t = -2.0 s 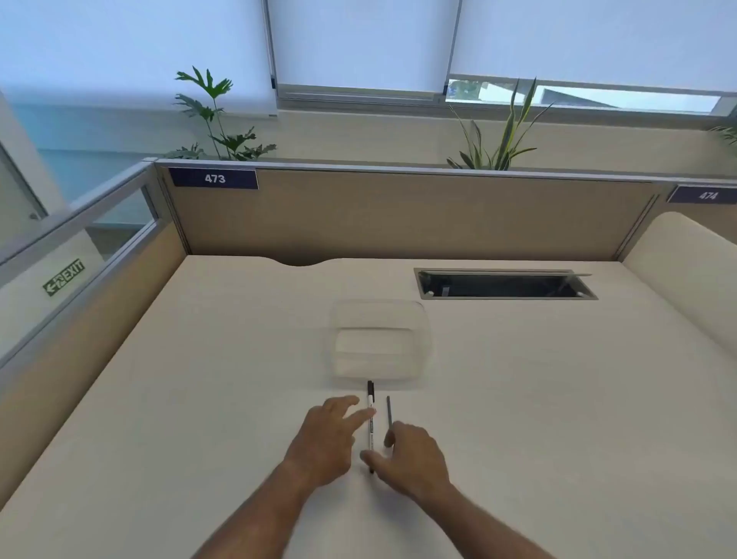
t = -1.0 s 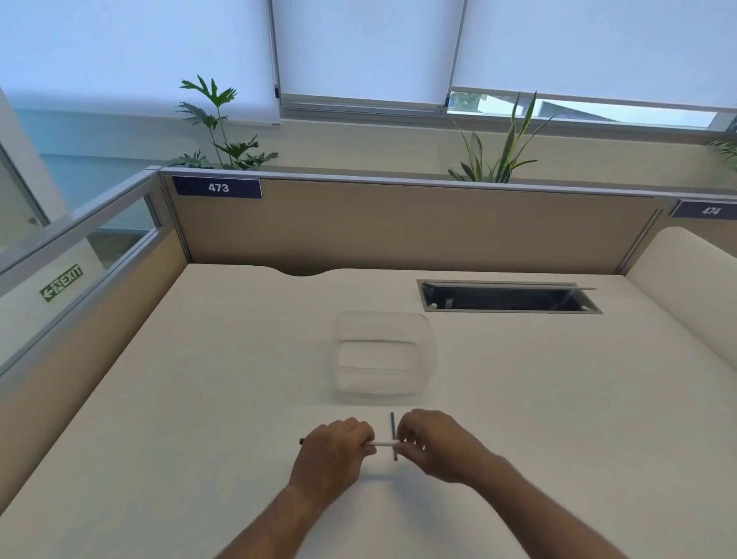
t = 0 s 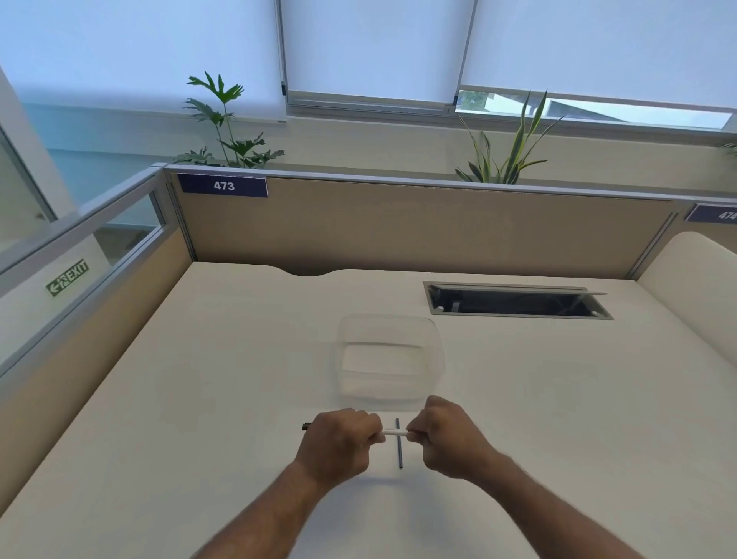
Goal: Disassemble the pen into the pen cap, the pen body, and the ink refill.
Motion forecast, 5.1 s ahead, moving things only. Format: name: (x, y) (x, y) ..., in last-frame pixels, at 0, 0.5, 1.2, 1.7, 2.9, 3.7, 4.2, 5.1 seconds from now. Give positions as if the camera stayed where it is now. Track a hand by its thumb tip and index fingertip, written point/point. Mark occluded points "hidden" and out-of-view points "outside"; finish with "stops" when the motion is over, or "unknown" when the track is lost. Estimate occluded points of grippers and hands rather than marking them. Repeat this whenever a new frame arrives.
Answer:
white pen body with black cap: (363, 431) (375, 427) (373, 424) (373, 422) (365, 421) (364, 422) (364, 419) (360, 416)
left hand: (374, 439)/(365, 442) (373, 422)/(374, 432) (372, 418)/(375, 424) (385, 420)/(377, 423) (383, 419)/(376, 425) (378, 419)/(378, 423) (391, 414)/(390, 413) (386, 411)/(394, 414)
right hand: (415, 430)/(422, 446) (416, 429)/(421, 437) (424, 419)/(417, 427) (417, 418)/(415, 425) (415, 417)/(416, 427) (417, 427)/(420, 418) (421, 418)/(415, 422) (415, 412)/(414, 420)

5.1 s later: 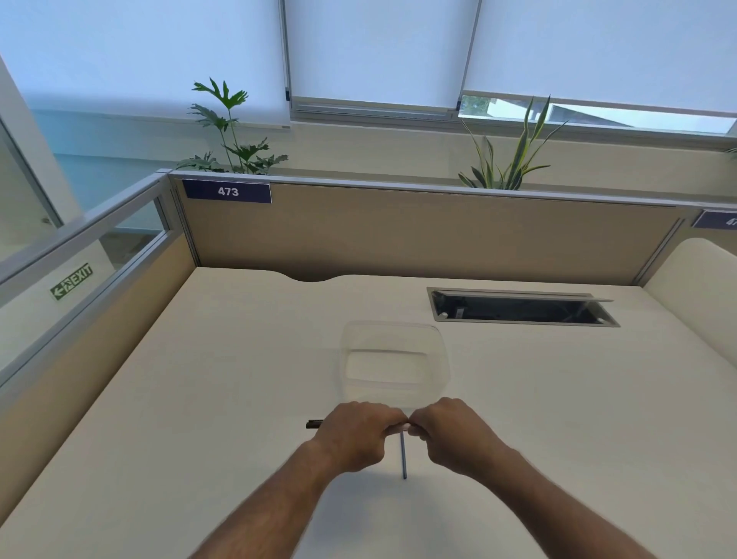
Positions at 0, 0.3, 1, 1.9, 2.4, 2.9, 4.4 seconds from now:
left hand: (391, 420)/(399, 424) (386, 419)/(402, 422) (383, 421)/(401, 428) (406, 423)/(400, 421) (404, 423)/(401, 424) (400, 418)/(403, 418) (395, 409)/(392, 410)
right hand: (419, 422)/(419, 430) (422, 425)/(418, 432) (432, 458)/(423, 451) (430, 423)/(419, 434) (415, 435)/(414, 427) (433, 429)/(431, 438) (436, 423)/(429, 414)

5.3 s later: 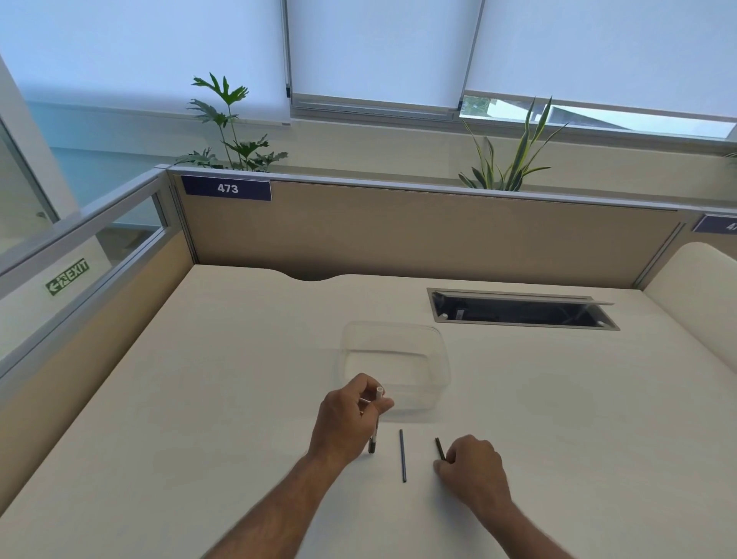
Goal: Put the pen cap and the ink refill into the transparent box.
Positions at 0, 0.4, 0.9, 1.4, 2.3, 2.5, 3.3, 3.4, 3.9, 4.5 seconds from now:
white pen body with black cap: (375, 421) (383, 417) (395, 410) (417, 403) (393, 419) (396, 412) (397, 428) (396, 420) (391, 413) (405, 382)
left hand: (389, 399)/(378, 399) (394, 397)/(383, 395) (372, 393)/(362, 401) (375, 460)/(341, 416) (363, 475)/(322, 416) (363, 476)/(323, 418) (363, 475)/(322, 415) (363, 474)/(322, 415) (373, 459)/(357, 422) (374, 432)/(376, 432)
right hand: (442, 464)/(451, 475) (406, 458)/(412, 438) (417, 429)/(416, 424) (429, 393)/(435, 379) (395, 411)/(391, 384) (397, 409)/(397, 382) (399, 420)/(398, 395) (400, 414)/(402, 389) (399, 404)/(400, 378) (415, 386)/(427, 384)

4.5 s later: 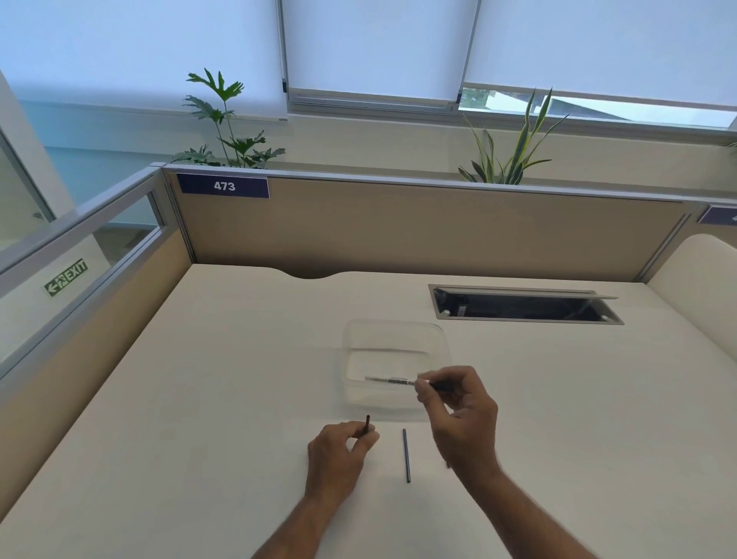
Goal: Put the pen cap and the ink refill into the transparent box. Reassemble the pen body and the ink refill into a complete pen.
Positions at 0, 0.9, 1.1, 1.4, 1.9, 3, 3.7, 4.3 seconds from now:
white pen body with black cap: (409, 383) (393, 401) (383, 395) (363, 402) (364, 409) (356, 410) (357, 415) (368, 418)
thin dark ink refill: (367, 426) (389, 386) (394, 386) (415, 355) (425, 369) stops
thin blue ink refill: (407, 455) (407, 455) (407, 455) (407, 455) (407, 455) (413, 460) (407, 416) (419, 367)
left hand: (377, 433)/(379, 433) (403, 390)/(403, 378) (398, 395)/(395, 379) (367, 398)/(373, 389) (368, 405)/(361, 396) (360, 395)/(372, 392) (368, 396)/(376, 401) (391, 398)/(397, 382)
right hand: (419, 386)/(431, 384) (393, 415)/(395, 397) (400, 404)/(395, 395) (424, 367)/(424, 361) (433, 365)/(444, 361) (419, 470)/(426, 473) (407, 429)/(403, 422) (411, 377)/(418, 364)

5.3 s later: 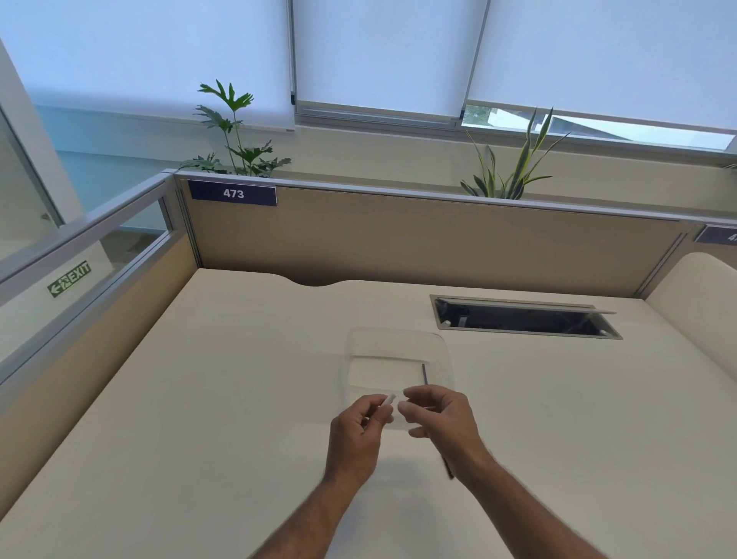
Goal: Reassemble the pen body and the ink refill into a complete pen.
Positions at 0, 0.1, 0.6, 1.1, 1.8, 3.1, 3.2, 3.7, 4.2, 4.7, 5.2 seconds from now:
white pen body with black cap: (366, 425) (364, 426) (363, 431) (360, 438) (361, 439) (364, 445) stops
short black pen end plug: (447, 466) (447, 466) (447, 461) (445, 450) (419, 420) hidden hidden hidden hidden hidden hidden
left hand: (388, 403)/(394, 400) (386, 404)/(393, 402) (386, 408)/(396, 412) (391, 417)/(397, 417) (395, 426)/(400, 422) (400, 435)/(406, 431) (399, 435)/(404, 431) (400, 438)/(400, 455) stops
right hand: (400, 405)/(404, 396) (408, 412)/(413, 404) (441, 478)/(457, 473) (456, 466)/(455, 468) (423, 418)/(422, 423) (405, 425)/(405, 436) (406, 429)/(403, 425) (406, 444)/(402, 440) (412, 426)/(418, 464) (415, 425)/(426, 462) (416, 431)/(428, 460)

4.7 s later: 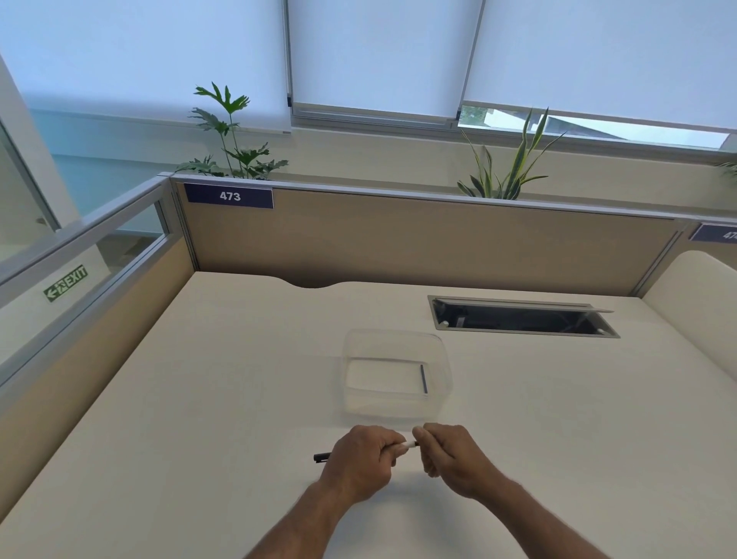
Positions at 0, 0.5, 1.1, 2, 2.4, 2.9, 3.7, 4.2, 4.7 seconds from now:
white pen body with black cap: (365, 451) (366, 450) (364, 452) (362, 436) (362, 432) (363, 435) (363, 435) (370, 441) (362, 432)
left hand: (400, 441)/(395, 456) (403, 440)/(397, 453) (395, 444)/(400, 453) (398, 435)/(409, 433) (396, 435)/(404, 436) (398, 424)/(400, 428) (398, 426)/(395, 431) (394, 432)/(401, 449) (402, 423)/(393, 430)
right hand: (414, 426)/(425, 463) (414, 432)/(427, 461) (408, 447)/(404, 452) (408, 422)/(415, 461) (407, 414)/(415, 457) (415, 424)/(422, 438) (415, 418)/(417, 444) (417, 418)/(426, 443) (412, 405)/(419, 447)

